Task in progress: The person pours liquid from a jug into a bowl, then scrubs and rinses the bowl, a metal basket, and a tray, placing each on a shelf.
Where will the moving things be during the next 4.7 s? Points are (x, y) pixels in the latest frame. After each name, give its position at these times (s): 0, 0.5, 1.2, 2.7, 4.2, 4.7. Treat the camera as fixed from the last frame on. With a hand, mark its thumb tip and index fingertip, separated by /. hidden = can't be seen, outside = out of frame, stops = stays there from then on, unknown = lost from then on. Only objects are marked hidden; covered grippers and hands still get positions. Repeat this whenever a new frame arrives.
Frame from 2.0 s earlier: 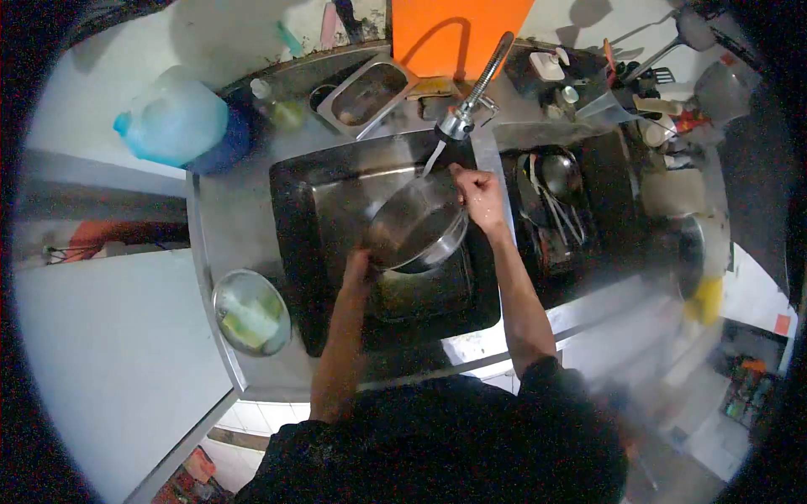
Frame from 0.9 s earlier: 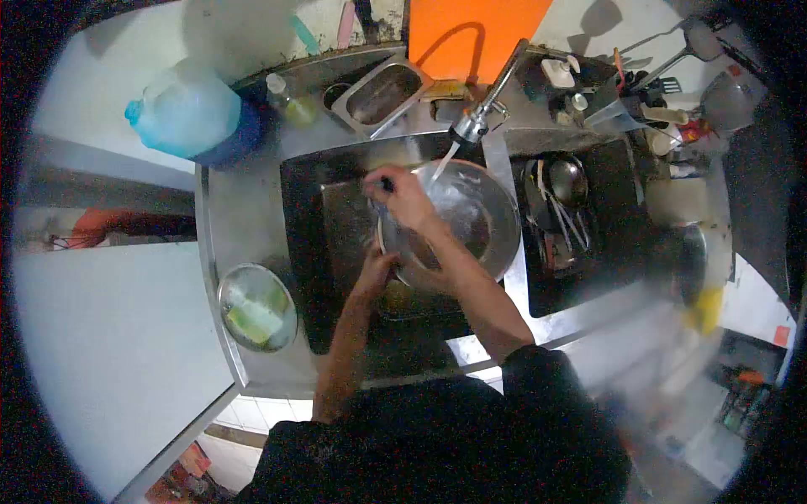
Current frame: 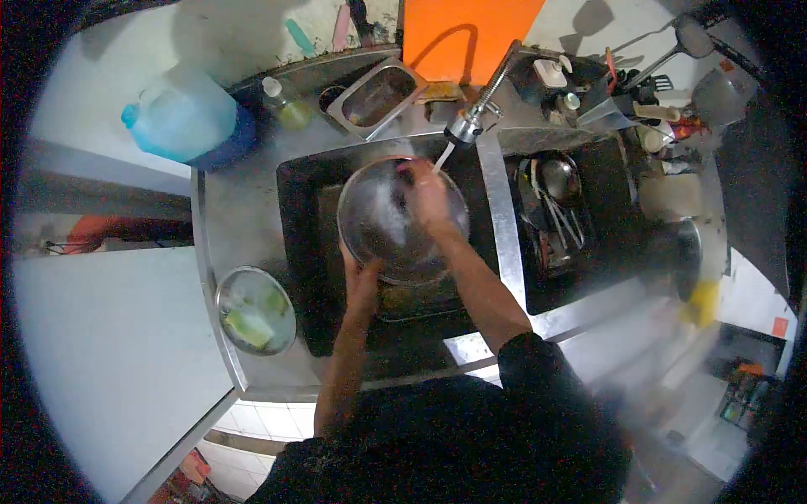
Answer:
round stainless steel bowl: (402, 220) (400, 213) (397, 224) (409, 230) (424, 218) (422, 198)
dark steel wool scrubber: (409, 178) (421, 242) (415, 235) (432, 206) (257, 315) (257, 315)
left hand: (378, 253)/(354, 224) (376, 245)/(352, 210) (373, 262)/(349, 227) (370, 263)/(352, 232) (382, 225)/(367, 205) (384, 224)/(377, 214)
right hand: (403, 184)/(403, 170) (415, 239)/(409, 231) (425, 255)/(414, 241) (432, 222)/(423, 209) (462, 244)/(480, 209) (450, 232)/(475, 198)

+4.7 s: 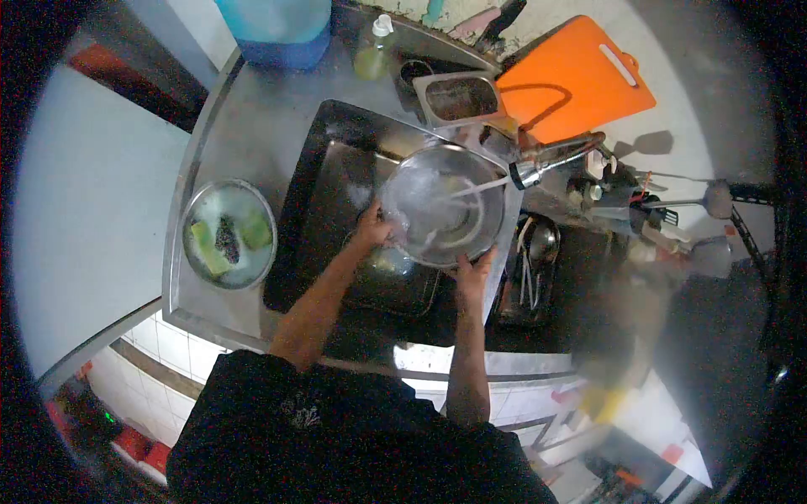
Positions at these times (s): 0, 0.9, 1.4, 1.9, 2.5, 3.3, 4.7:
round stainless steel bowl: (444, 205) (436, 192) (436, 217) (436, 213) (429, 223) (436, 203) (385, 223)
left hand: (392, 209)/(387, 196) (406, 197)/(412, 192) (416, 191)/(407, 178) (473, 191)/(472, 172) (378, 169)/(396, 170) (385, 205)/(390, 206) (350, 234)/(341, 221)
right hand: (461, 249)/(494, 231) (464, 215)/(465, 204) (487, 209)/(474, 207) (493, 211)/(473, 216) (453, 263)/(467, 259) (416, 243)/(411, 222) (423, 248)/(429, 229)

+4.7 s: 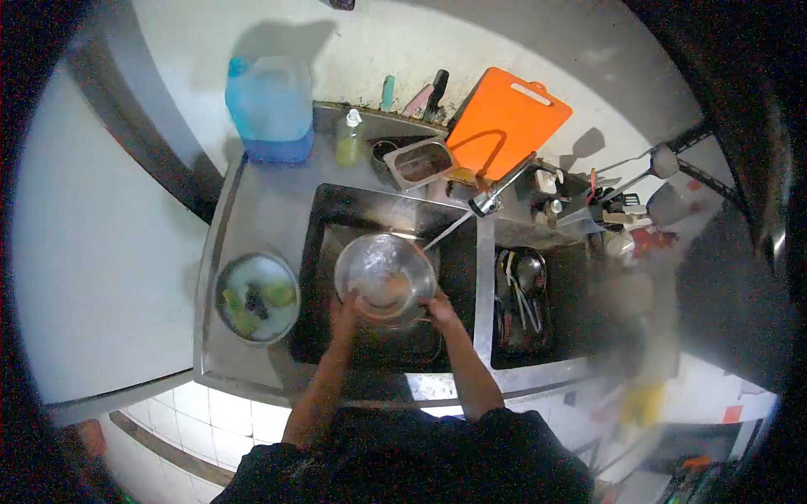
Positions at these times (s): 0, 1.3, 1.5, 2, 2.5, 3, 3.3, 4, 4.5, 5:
rectangular wire mesh basket: (393, 338) (393, 338) (393, 338) (393, 338) (393, 338) (399, 327) (396, 325) (397, 271) (400, 275) (397, 287)
left hand: (358, 284)/(348, 278) (420, 312)/(417, 301) (448, 324)/(440, 306) (419, 337)/(425, 332) (428, 345)/(426, 334) (363, 317)/(349, 310) (358, 319)/(355, 318) (343, 240)/(352, 245) (339, 252)/(354, 256) (332, 261)/(347, 259)

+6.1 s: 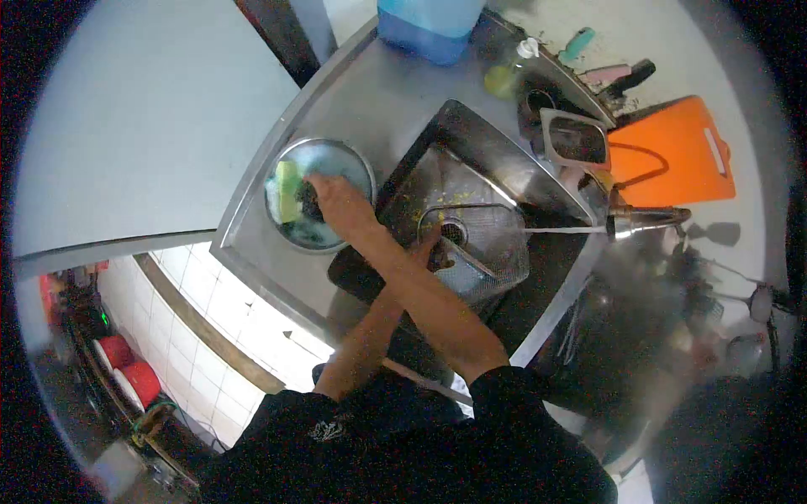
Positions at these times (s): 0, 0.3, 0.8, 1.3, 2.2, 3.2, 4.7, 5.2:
rectangular wire mesh basket: (474, 249) (481, 240) (509, 254) (508, 235) (480, 223) (492, 230) (527, 255) (509, 237)
dark steel wool scrubber: (310, 202) (306, 200) (521, 229) (460, 204) hidden (303, 194) stops
yellow-green sponge: (349, 202) (349, 202) (349, 202) (349, 202) (458, 212) (506, 256) (514, 217) (544, 223)
left hand: (435, 223)/(444, 242) (451, 219)/(464, 228) (484, 224)/(492, 229) (483, 216)/(490, 220) (446, 214)/(452, 219) (443, 198)/(466, 203) (512, 217)/(507, 226) (468, 199)/(480, 208)
right hand: (322, 202)/(310, 173) (309, 206)/(307, 188) (515, 236)/(528, 219) (447, 210)/(455, 183) (466, 221)/(468, 191) (501, 276)/(509, 251) (526, 237)/(534, 215) (551, 228)/(553, 219)

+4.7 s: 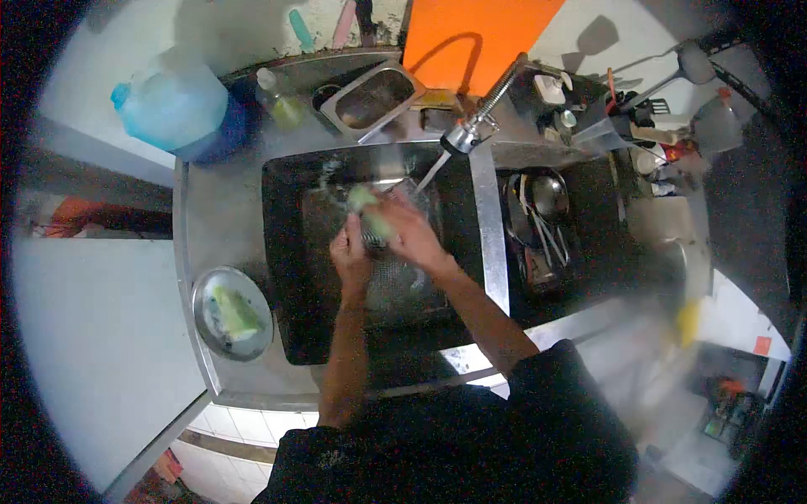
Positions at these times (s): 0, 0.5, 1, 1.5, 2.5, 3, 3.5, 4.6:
rectangular wire mesh basket: (396, 237) (373, 234) (385, 255) (389, 252) (398, 208) (392, 224) (388, 225) (378, 241)
yellow-green sponge: (369, 212) (419, 183) (402, 212) (441, 191) (386, 233) (265, 298) (229, 301) (229, 301)
left hand: (355, 219)/(366, 226) (309, 239)/(329, 234) (340, 244)/(350, 255) (321, 250)/(344, 251) (333, 229)/(340, 223) (334, 248)/(333, 244) (329, 250)/(328, 244) (316, 269)/(318, 260)
right hand: (382, 224)/(368, 203) (417, 186)/(415, 177) (400, 219)/(391, 197) (431, 191)/(429, 183) (404, 249)/(396, 235) (273, 325)/(247, 297) (497, 130)/(465, 108) (478, 131)/(469, 108)

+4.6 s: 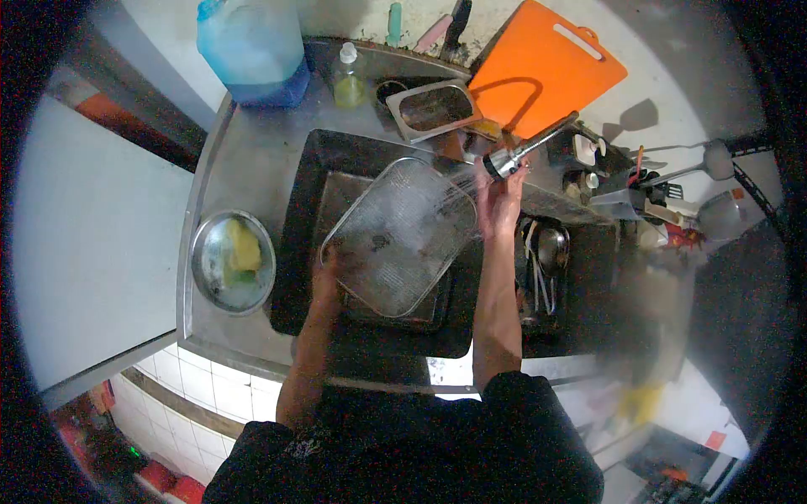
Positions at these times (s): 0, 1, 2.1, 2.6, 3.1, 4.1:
rectangular wire mesh basket: (400, 236) (406, 204) (410, 208) (412, 209) (412, 213) (405, 219)
left hand: (335, 243)/(336, 236) (392, 188)/(400, 186) (365, 207)/(377, 203) (371, 211)/(385, 208) (352, 212)/(368, 209) (362, 217)/(380, 215)
right hand: (523, 165)/(519, 144) (449, 209)/(445, 207) (428, 223)/(429, 214) (430, 230)/(433, 220) (461, 210)/(455, 202) (434, 221)/(433, 205)

